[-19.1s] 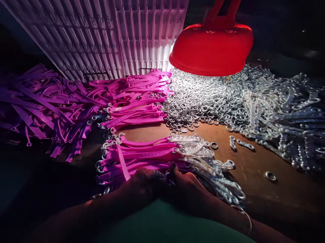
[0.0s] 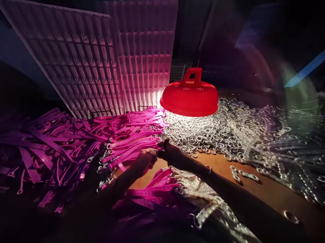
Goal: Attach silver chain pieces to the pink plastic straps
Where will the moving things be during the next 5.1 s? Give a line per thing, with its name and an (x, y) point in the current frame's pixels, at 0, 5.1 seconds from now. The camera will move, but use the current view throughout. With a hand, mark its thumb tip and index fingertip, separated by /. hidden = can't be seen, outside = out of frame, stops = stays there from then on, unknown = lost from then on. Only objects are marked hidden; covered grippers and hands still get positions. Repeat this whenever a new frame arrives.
right hand: (159, 153)/(160, 152) (173, 123)/(170, 122)

